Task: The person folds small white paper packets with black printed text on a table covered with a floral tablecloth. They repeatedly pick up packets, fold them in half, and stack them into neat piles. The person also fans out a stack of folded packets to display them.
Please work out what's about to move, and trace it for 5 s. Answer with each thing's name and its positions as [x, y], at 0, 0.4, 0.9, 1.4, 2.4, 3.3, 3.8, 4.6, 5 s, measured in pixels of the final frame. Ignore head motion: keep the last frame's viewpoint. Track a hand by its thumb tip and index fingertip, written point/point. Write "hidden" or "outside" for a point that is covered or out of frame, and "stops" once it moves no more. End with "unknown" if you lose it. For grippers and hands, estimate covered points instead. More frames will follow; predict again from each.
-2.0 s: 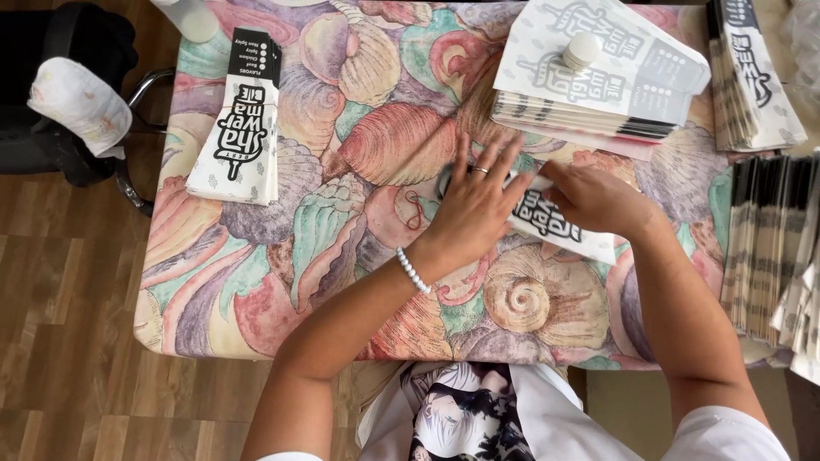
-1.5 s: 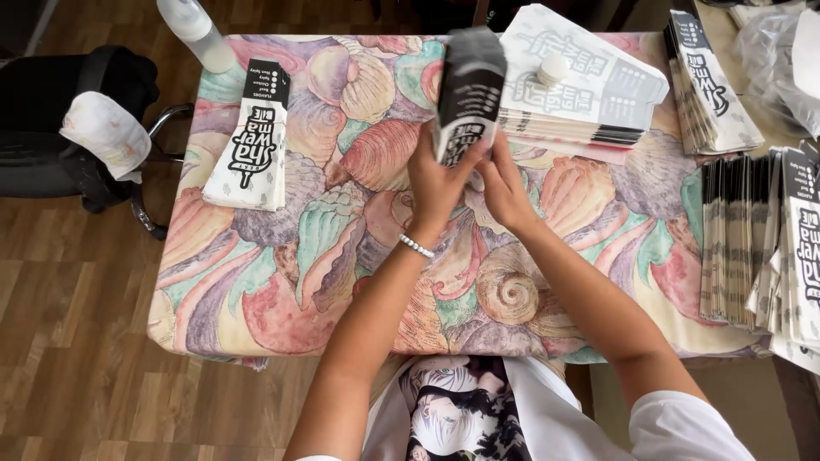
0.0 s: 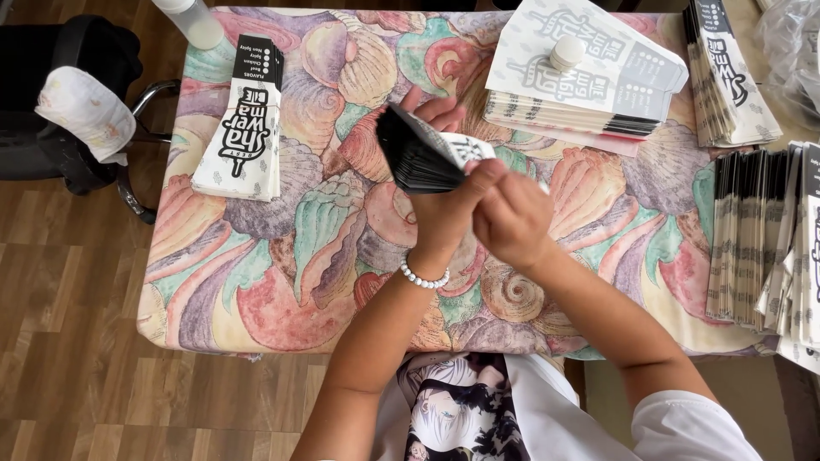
stack of folded printed packets: [433, 154] [410, 208] [424, 211] [452, 193] [464, 195] [396, 247] [362, 216] [317, 143] [330, 129]
banded stack of folded printed packets: [245, 122] [245, 122] [245, 122] [245, 122] [255, 122] [300, 136] [278, 121] [282, 91] [310, 84]
left hand: [508, 164]/[416, 93] [388, 205]/[392, 152] [386, 195]/[410, 108] [369, 129]/[363, 86] [255, 105]/[252, 109] [301, 141]/[275, 143] [294, 153]/[275, 133] [328, 167]/[299, 176] [337, 169]/[332, 189]
right hand: [479, 189]/[468, 171] [446, 210]/[468, 127] [429, 216]/[423, 213] [453, 193]/[442, 190] [464, 193]/[454, 187] [405, 244]/[393, 239] [370, 211]/[358, 207] [332, 165]/[326, 157] [346, 145]/[348, 147]

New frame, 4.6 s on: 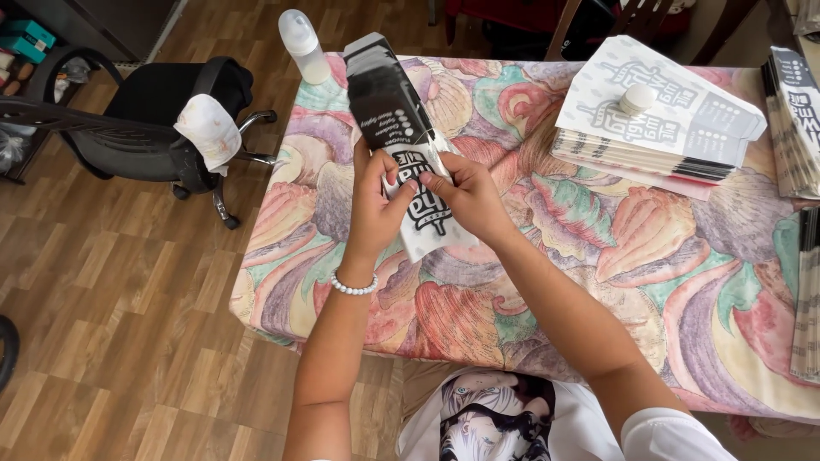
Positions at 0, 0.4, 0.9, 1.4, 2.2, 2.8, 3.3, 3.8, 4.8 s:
stack of folded printed packets: [405, 160] [419, 149] [378, 148] [416, 150] [412, 143] [406, 128] [418, 135] [401, 134] [406, 140]
banded stack of folded printed packets: [388, 115] [411, 111] [377, 118] [407, 108] [404, 104] [394, 96] [411, 107] [397, 108] [400, 126]
left hand: [409, 182]/[386, 187] [419, 183]/[414, 198] [386, 172]/[371, 198] [427, 194]/[397, 145] [365, 146]/[375, 115] [408, 149]/[399, 143] [407, 174]/[407, 152] [396, 169]/[399, 141] [409, 160]/[376, 121]
right hand: [416, 178]/[411, 172] [430, 163]/[431, 164] [445, 163]/[460, 109] [436, 204]/[445, 133] [446, 140]/[437, 107] [433, 153]/[440, 106] [444, 173]/[446, 128] [429, 182]/[425, 131] [425, 163]/[416, 151]

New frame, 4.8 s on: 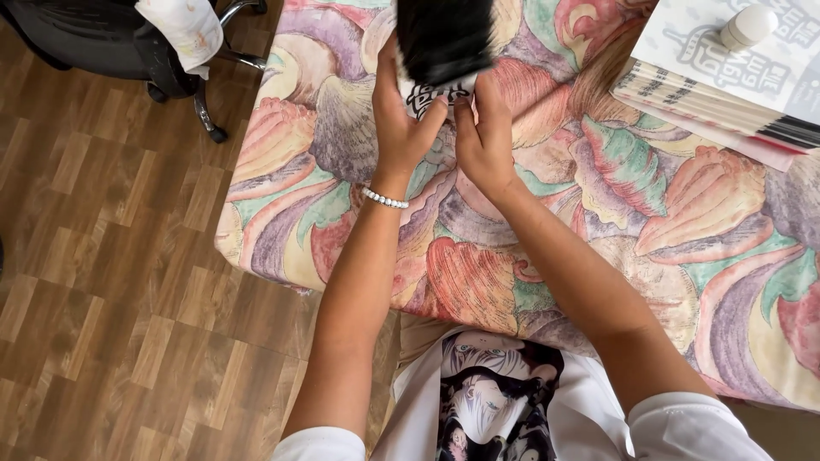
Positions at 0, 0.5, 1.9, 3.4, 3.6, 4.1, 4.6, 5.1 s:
stack of folded printed packets: [442, 58] [450, 56] [455, 80] [444, 73] [449, 66] [456, 83] [417, 71] [333, 73]
banded stack of folded printed packets: [439, 36] [446, 30] [454, 49] [437, 40] [445, 31] [450, 48] [414, 46] [341, 77]
left hand: [443, 87]/[405, 25] [450, 79]/[423, 76] [441, 74]/[441, 62] [437, 34]/[420, 8] [458, 66]/[421, 26] [447, 82]/[428, 64] [415, 53]/[407, 36] [339, 9]/[333, 35]
right hand: [463, 94]/[453, 75] [471, 87]/[457, 76] [466, 74]/[469, 33] [469, 76]/[486, 8] [468, 77]/[459, 72] [476, 84]/[466, 81] [440, 109]/[447, 49] [343, 108]/[368, 72]

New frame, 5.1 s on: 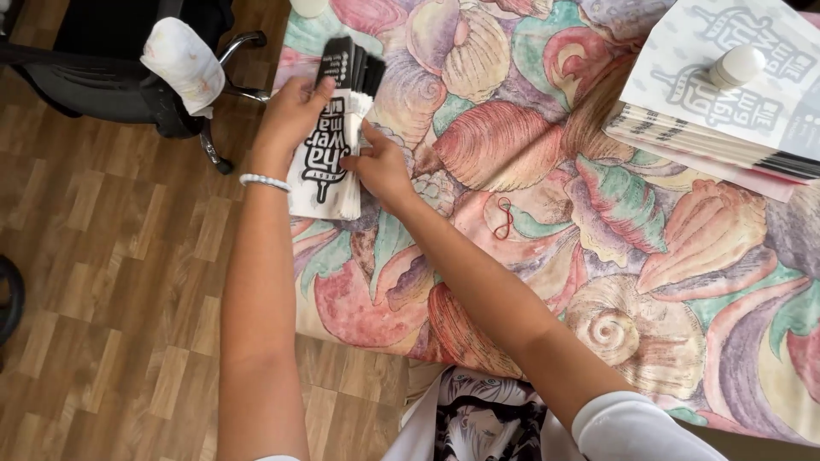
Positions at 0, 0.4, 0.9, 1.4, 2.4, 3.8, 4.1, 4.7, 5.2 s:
stack of folded printed packets: [331, 134] [332, 115] [339, 118] [333, 120] [355, 145] stops
banded stack of folded printed packets: [338, 137] [337, 122] [344, 123] [338, 124] [358, 145] stops
white printed paper packet: hidden hidden hidden hidden hidden [652, 257] [629, 269] [626, 259] [632, 282]
left hand: [334, 75]/[330, 93] [360, 114]/[316, 48] [360, 125]/[298, 55] [357, 153]/[295, 81] [660, 123]/[672, 84] [566, 250]/[583, 223] [550, 229]/[559, 225] [555, 225]/[551, 205] [569, 266]/[566, 252]
right hand: [342, 163]/[365, 124] [334, 162]/[354, 124] [349, 163]/[359, 146] [417, 178]/[407, 167] [734, 112]/[745, 101] [621, 249]/[624, 250] [679, 266]/[690, 244] [704, 248]/[732, 238] outside

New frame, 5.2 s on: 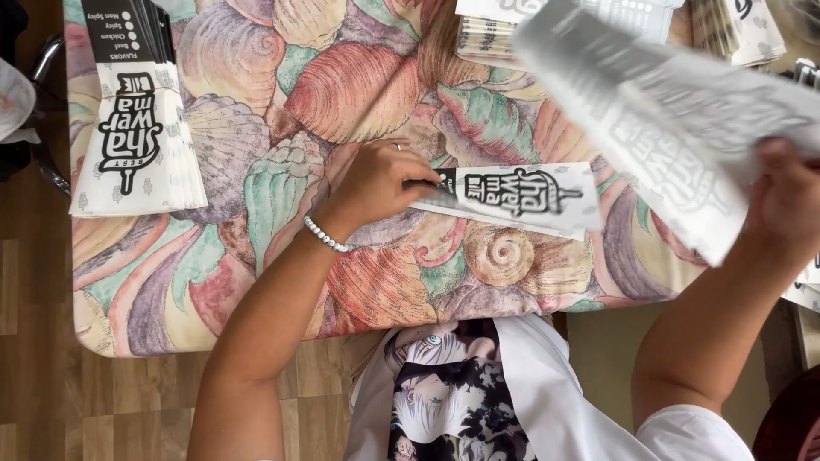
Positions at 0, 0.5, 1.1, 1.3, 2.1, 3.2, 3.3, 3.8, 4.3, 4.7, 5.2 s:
white printed paper packet: [502, 195] [491, 209] [515, 227] [515, 227] [515, 227] hidden hidden hidden hidden hidden hidden
white printed paper packet: [666, 122] [602, 175] [521, 191] [520, 193] [520, 193] hidden hidden hidden hidden hidden hidden
white printed paper packet: hidden hidden hidden hidden outside [527, 186] [527, 187] [518, 197] hidden hidden hidden
white printed paper packet: hidden hidden hidden hidden hidden hidden hidden [676, 148] [551, 208] [527, 194] [530, 206]
left hand: [444, 195]/[440, 182] [432, 169]/[439, 163] [473, 204]/[460, 163] [482, 228]/[499, 170] [483, 227]/[512, 204] [441, 164]/[440, 141] [445, 167]/[436, 143] [422, 196]/[443, 193] [454, 186]/[461, 170] [450, 190]/[459, 194] [488, 213]/[513, 166]
right hand: [762, 143]/[787, 126] [697, 157]/[698, 156] [577, 242]/[568, 203] [693, 181]/[734, 139] outside [608, 169]/[620, 153] [604, 171]/[614, 157] [769, 168]/[780, 142] [642, 184]/[648, 165] [759, 164]/[785, 155] [641, 234]/[635, 181]

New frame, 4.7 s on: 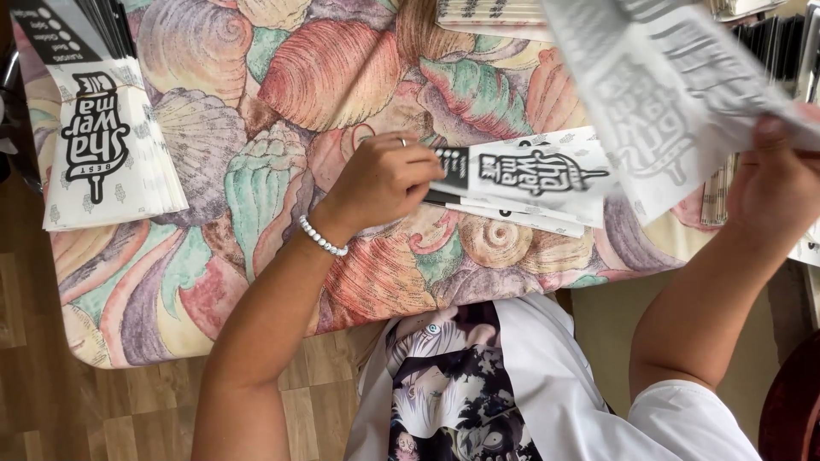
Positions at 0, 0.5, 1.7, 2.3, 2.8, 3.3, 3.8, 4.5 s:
white printed paper packet: hidden hidden [542, 186] [534, 189] [589, 187] [577, 170] [675, 116] [513, 193]
left hand: [437, 174]/[447, 178] [479, 195]/[503, 144] [468, 196]/[474, 147] [436, 155]/[445, 142] [444, 162]/[438, 145] [457, 174]/[443, 113] [447, 189]/[454, 183] [475, 210]/[503, 178]
right hand: [766, 119]/[794, 107] [642, 207]/[634, 150] [616, 197]/[639, 178] [621, 160]/[633, 142] [734, 158]/[753, 153] [692, 176]/[706, 163] [781, 148]/[796, 137] [796, 158]/outside

